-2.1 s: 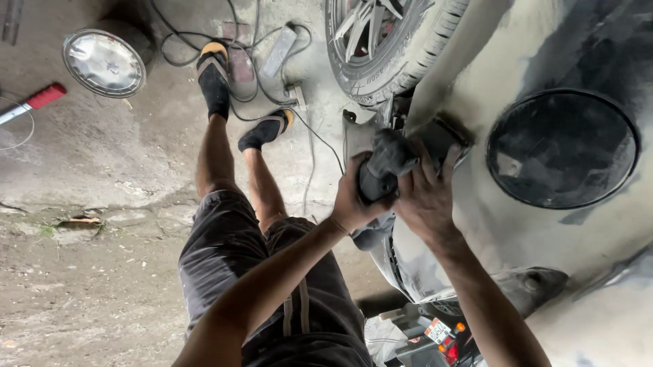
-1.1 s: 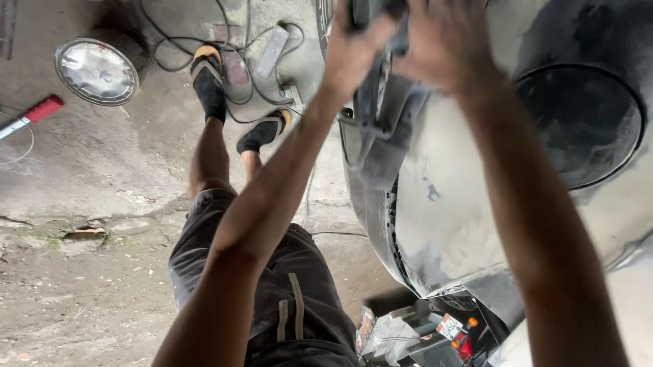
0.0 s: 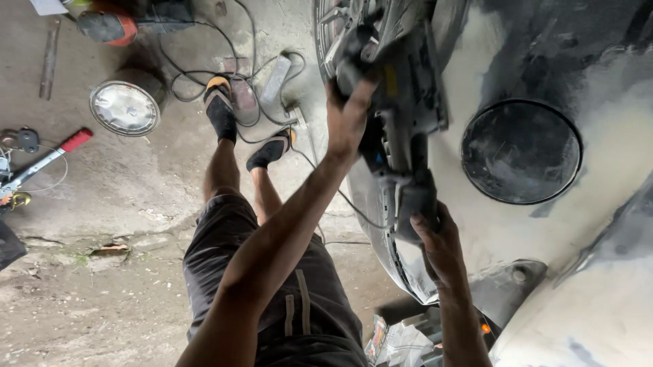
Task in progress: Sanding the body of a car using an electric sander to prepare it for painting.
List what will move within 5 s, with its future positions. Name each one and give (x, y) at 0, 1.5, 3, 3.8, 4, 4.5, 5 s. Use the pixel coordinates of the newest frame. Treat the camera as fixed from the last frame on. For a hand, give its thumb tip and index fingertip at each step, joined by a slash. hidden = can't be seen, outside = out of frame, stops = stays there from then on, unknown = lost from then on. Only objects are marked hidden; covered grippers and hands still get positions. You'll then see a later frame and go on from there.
grey electric sander: (403, 107) (418, 92) (425, 130) (478, 226) (436, 257) (409, 283) (435, 231)
left hand: (369, 80)/(358, 67) (391, 65)/(359, 28) (404, 134)/(388, 104) (424, 248)/(464, 219) (386, 276)/(434, 275) (372, 301)/(408, 290) (402, 231)/(416, 226)
right hand: (415, 214)/(430, 192) (418, 205)/(431, 180) (411, 234)/(430, 204) (489, 285)/(450, 240) (448, 295)/(420, 265) (406, 312)/(395, 284) (437, 272)/(424, 242)

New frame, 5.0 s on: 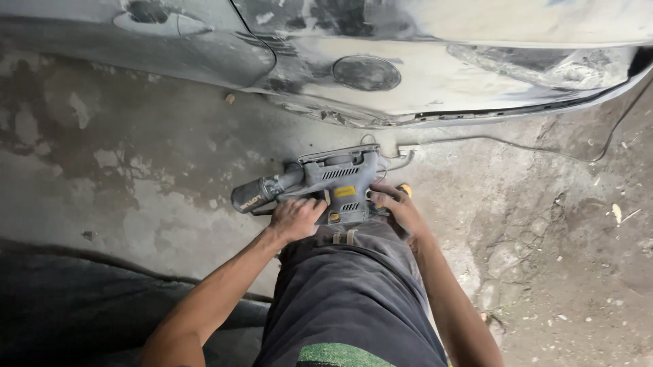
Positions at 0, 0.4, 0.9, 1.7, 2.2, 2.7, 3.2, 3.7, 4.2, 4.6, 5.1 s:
grey electric sander: (335, 187) (314, 136) (310, 119) (360, 97) (316, 92) (353, 89) (342, 89) (275, 75) (380, 95) (286, 72) (355, 80)
left hand: (317, 220)/(324, 204) (290, 161)/(300, 151) (277, 119)/(282, 118) (326, 105)/(324, 112) (282, 99)/(281, 103) (314, 98)/(312, 104) (300, 93)/(302, 98) (236, 78)/(237, 87) (336, 99)/(337, 103) (244, 75)/(246, 85) (309, 89)/(311, 92)
right hand: (376, 195)/(370, 184) (345, 156)/(345, 150) (343, 143)/(342, 141) (395, 121)/(403, 111) (352, 119)/(363, 105) (390, 120)/(399, 106) (374, 118)/(385, 106) (308, 111)/(320, 97) (405, 126)/(410, 111) (314, 109)/(327, 97) (384, 113)/(389, 102)

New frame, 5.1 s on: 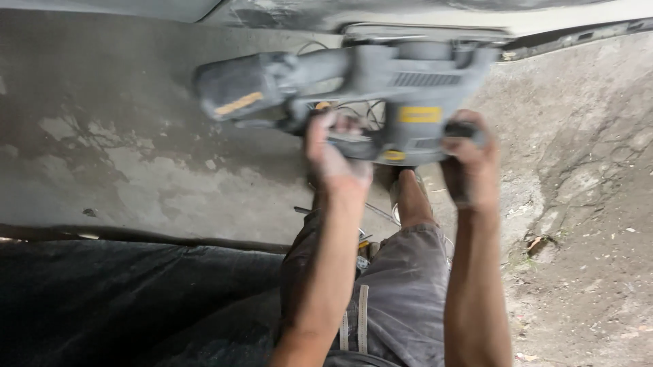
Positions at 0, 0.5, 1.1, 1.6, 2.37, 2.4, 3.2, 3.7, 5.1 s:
grey electric sander: (396, 94) (336, 90) (358, 96) (395, 91) (392, 98) (400, 95) (436, 80) (376, 94) (413, 83)
left hand: (327, 114)/(327, 112) (269, 102)/(272, 106) (298, 126)/(295, 125) (350, 126)/(344, 122) (349, 135)/(345, 135) (358, 133)/(353, 133) (379, 114)/(382, 124) (324, 125)/(329, 128) (357, 108)/(355, 108)
right hand: (447, 144)/(452, 123) (383, 145)/(396, 127) (410, 134)/(418, 112) (448, 119)/(449, 105) (437, 121)/(438, 106) (443, 119)/(443, 104) (477, 106)/(476, 95) (427, 120)/(430, 110) (454, 108)/(459, 100)

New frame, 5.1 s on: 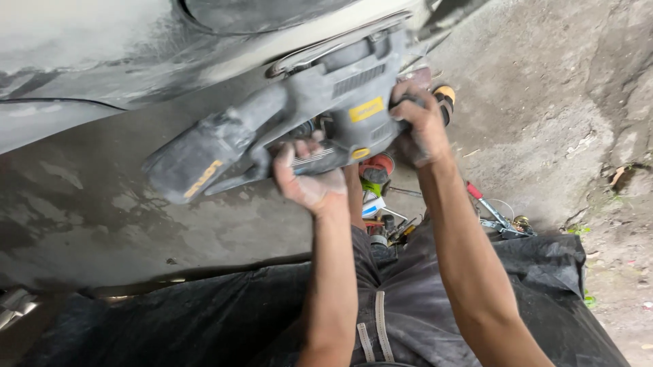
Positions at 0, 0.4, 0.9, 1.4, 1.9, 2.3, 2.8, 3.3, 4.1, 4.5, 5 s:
grey electric sander: (337, 102) (289, 126) (301, 113) (333, 96) (260, 133) (359, 92) (289, 117) (390, 85) (281, 115) (217, 138) (333, 95)
left hand: (282, 147)/(283, 145) (241, 170)/(244, 168) (251, 157)/(261, 165) (282, 140)/(282, 141) (210, 170)/(219, 171) (294, 132)/(303, 140) (229, 154)/(233, 146) (333, 134)/(338, 133) (215, 162)/(231, 161) (165, 172)/(177, 168) (266, 136)/(269, 135)
right hand: (393, 114)/(395, 103) (354, 132)/(357, 122) (362, 120)/(365, 111) (389, 104)/(393, 95) (335, 139)/(340, 128) (418, 106)/(421, 97) (361, 130)/(366, 121) (453, 95)/(451, 92) (355, 124)/(360, 119) (287, 150)/(294, 146) (394, 108)/(397, 102)

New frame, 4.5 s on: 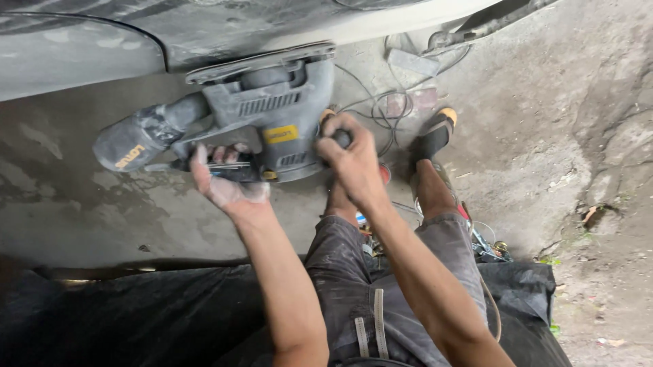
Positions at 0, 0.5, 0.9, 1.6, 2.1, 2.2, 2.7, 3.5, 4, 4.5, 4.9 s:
grey electric sander: (255, 122) (374, 98) (225, 139) (299, 139) (169, 153) (175, 153) (283, 138) (281, 150) (206, 145) (280, 130) (203, 148)
left hand: (197, 148)/(207, 146) (303, 128)/(304, 128) (172, 162)/(183, 164) (237, 164)/(239, 162) (112, 173)/(124, 174) (116, 173)/(129, 174) (223, 163)/(227, 160) (210, 179)/(227, 177) (137, 176)/(153, 170) (208, 156)/(221, 149) (117, 183)/(137, 175)
right hand: (323, 143)/(329, 141) (427, 120)/(432, 114) (290, 154)/(296, 150) (348, 159)/(350, 155) (236, 176)/(239, 171) (239, 176)/(242, 170) (331, 164)/(332, 159) (342, 185)/(343, 176) (270, 183)/(276, 174) (340, 170)/(345, 158) (274, 181)/(281, 166)

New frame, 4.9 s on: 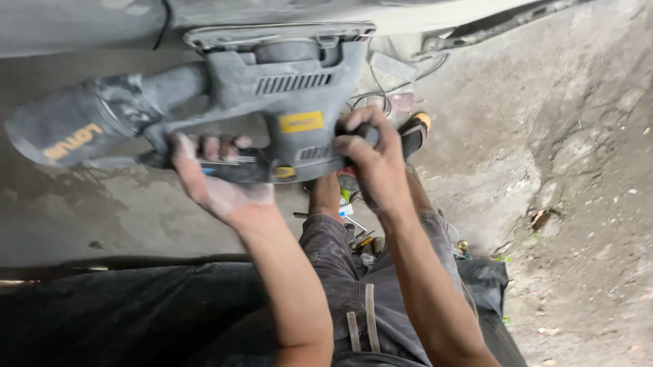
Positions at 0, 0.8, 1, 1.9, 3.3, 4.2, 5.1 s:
grey electric sander: (269, 104) (303, 107) (400, 89) (306, 98) (372, 156) (581, 162) (626, 164)
left hand: (173, 137)/(186, 134) (231, 157)/(243, 154) (308, 122)/(318, 130) (212, 127)/(229, 131) (306, 170)/(303, 170) (541, 224)/(583, 186) (608, 234)/outside
right hand: (342, 145)/(351, 129) (380, 128)/(383, 119) (455, 121)/(461, 115) (376, 143)/(380, 138) (411, 177)/(419, 180) (636, 183)/(637, 180) outside

